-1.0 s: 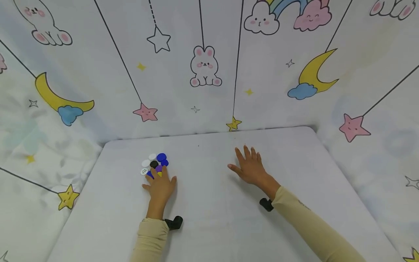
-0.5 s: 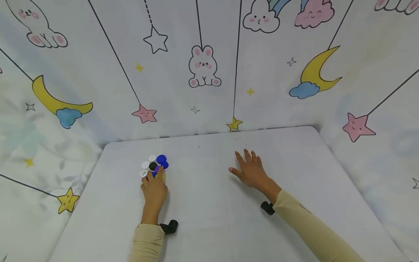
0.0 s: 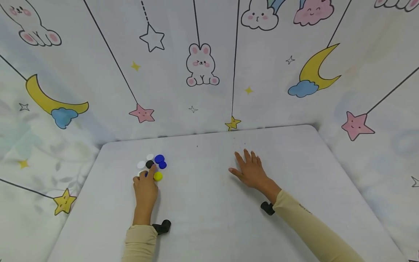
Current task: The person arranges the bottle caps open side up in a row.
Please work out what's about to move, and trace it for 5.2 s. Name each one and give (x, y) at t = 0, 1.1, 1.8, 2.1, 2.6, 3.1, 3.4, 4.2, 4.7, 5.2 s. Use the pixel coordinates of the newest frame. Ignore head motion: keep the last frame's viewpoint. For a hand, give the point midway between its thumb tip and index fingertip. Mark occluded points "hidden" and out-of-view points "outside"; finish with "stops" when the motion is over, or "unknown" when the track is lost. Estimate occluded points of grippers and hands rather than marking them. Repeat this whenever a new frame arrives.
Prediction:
large blue bottle cap: (147, 175) (153, 173) (162, 165) (174, 159) (189, 156) (206, 160) (212, 162) (216, 164) stops
purple bottle cap: (155, 168) (147, 168) stops
left hand: (154, 174) (155, 171) (165, 164) (177, 159) (190, 158) (205, 164) (211, 167) (215, 171) stops

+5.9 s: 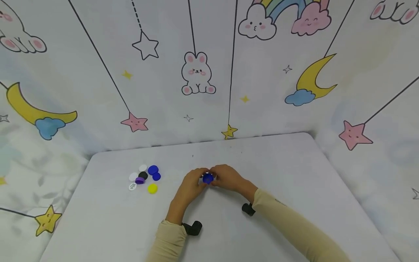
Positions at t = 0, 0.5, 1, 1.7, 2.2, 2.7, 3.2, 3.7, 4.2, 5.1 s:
small blue bottle cap: (156, 176) (156, 176) (156, 176) (156, 176) (157, 177) (158, 177) (159, 178) (161, 173) (165, 173) (181, 171)
left hand: (209, 178) (206, 179) (206, 179) (162, 182) (162, 180) (160, 176) (160, 175) (164, 171) (168, 172) (184, 170)
right hand: (210, 180) (208, 182) (208, 181) (213, 177) (211, 182) (211, 184) (212, 187) stops

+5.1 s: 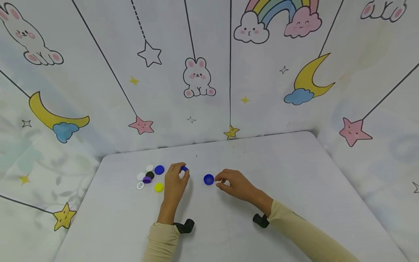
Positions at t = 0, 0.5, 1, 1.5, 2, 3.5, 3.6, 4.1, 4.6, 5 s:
small blue bottle cap: (185, 169) (193, 168) (201, 169) (208, 169) (211, 170) (222, 176) stops
left hand: (188, 168) (197, 169) (203, 171) (209, 173) (213, 175) (224, 178) stops
right hand: (217, 185) (216, 183) (215, 176) (215, 172) (216, 172) (224, 179) stops

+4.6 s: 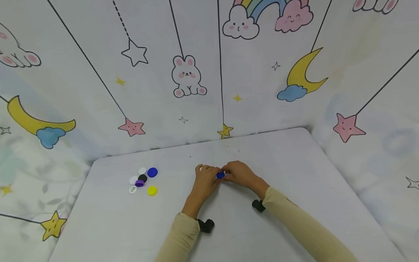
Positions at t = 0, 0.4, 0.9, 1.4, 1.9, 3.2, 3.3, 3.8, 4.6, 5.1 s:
small blue bottle cap: (221, 175) (219, 176) (215, 176) (211, 177) stops
yellow bottle cap: (153, 191) (153, 191) (153, 191) (153, 191) (153, 191) hidden hidden hidden (163, 186) (165, 182)
left hand: (223, 176) (220, 177) (215, 176) (211, 178) (210, 179) (157, 192) (156, 193) (155, 193) (162, 187) (165, 182)
right hand: (223, 176) (221, 177) (216, 177) (212, 180) (210, 180) (217, 179) (218, 180) stops

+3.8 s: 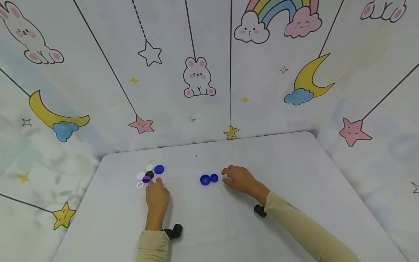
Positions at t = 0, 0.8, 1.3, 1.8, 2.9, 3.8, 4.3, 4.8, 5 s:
yellow bottle cap: hidden (170, 183) (172, 179) (174, 177) (195, 172) (217, 174) (222, 173) (227, 172) (229, 170)
left hand: (162, 189) (169, 183) (172, 179) (176, 176) (199, 173) (219, 176) (223, 174) (227, 173) (229, 170)
right hand: (224, 179) (226, 181) (226, 180) (226, 179) (222, 176) (221, 176) (224, 176) (229, 175) (231, 173)

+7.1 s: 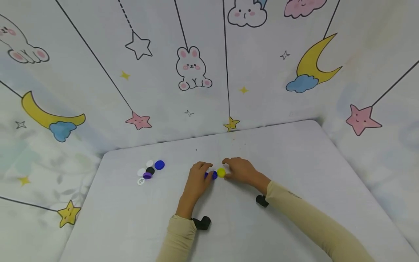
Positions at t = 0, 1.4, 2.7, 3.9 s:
purple bottle cap: (147, 175) hidden (150, 181) (162, 175)
left hand: (214, 170) (149, 175) (149, 180) (164, 174)

